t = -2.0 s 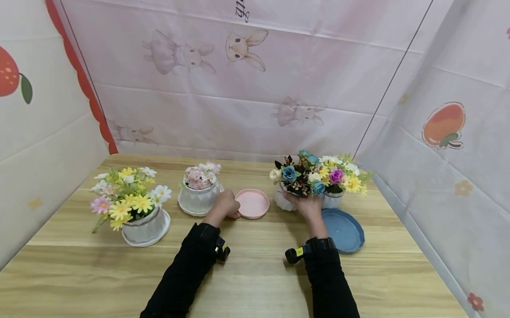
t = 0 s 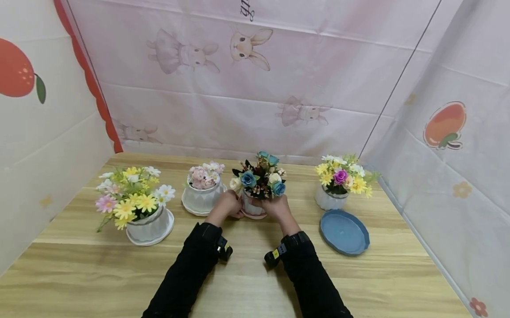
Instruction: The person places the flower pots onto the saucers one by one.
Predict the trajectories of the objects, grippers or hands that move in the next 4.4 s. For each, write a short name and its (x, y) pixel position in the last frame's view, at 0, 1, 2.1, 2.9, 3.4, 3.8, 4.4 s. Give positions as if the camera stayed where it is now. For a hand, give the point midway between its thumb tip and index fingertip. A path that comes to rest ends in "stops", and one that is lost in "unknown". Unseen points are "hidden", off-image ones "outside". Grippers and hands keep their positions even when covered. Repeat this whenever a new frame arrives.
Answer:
left hand: (236, 202) (238, 198) (238, 217) (252, 225) (270, 224) (277, 232) (297, 235)
right hand: (252, 190) (254, 187) (267, 216) (275, 215) (294, 213) (309, 214) (327, 210)

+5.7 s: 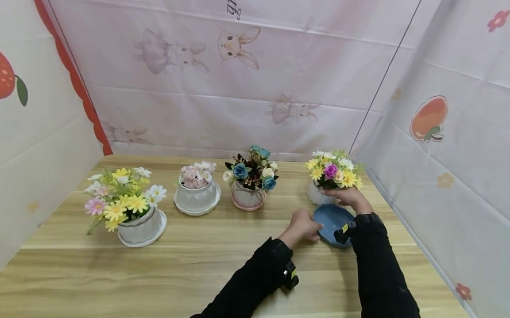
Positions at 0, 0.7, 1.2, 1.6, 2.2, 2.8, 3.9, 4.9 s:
white pot with yellow flowers and purple rose: (328, 178) (328, 178) (328, 178) (328, 178) (328, 178) (329, 179) (331, 176) (308, 183)
blue saucer: (335, 225) (333, 226) (330, 225) (312, 221) (295, 210) stops
left hand: (314, 227) (309, 226) (302, 222) (285, 218) (273, 210) (271, 207) stops
right hand: (320, 187) (322, 187) (320, 188) (320, 188) (322, 188) (321, 183) (323, 179) (301, 185)

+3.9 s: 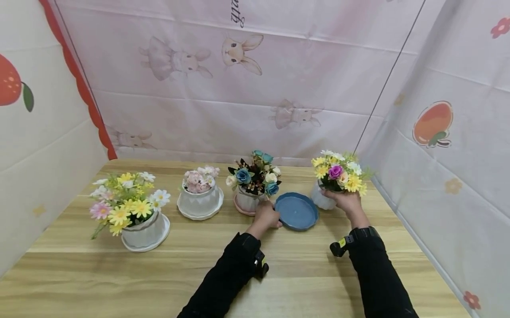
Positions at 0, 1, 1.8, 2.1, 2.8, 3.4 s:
white pot with yellow flowers and purple rose: (334, 180) (311, 187) (302, 194) (302, 194) (307, 193) (308, 193)
right hand: (326, 183) (304, 190) (294, 196) (294, 197) (299, 197) (300, 198)

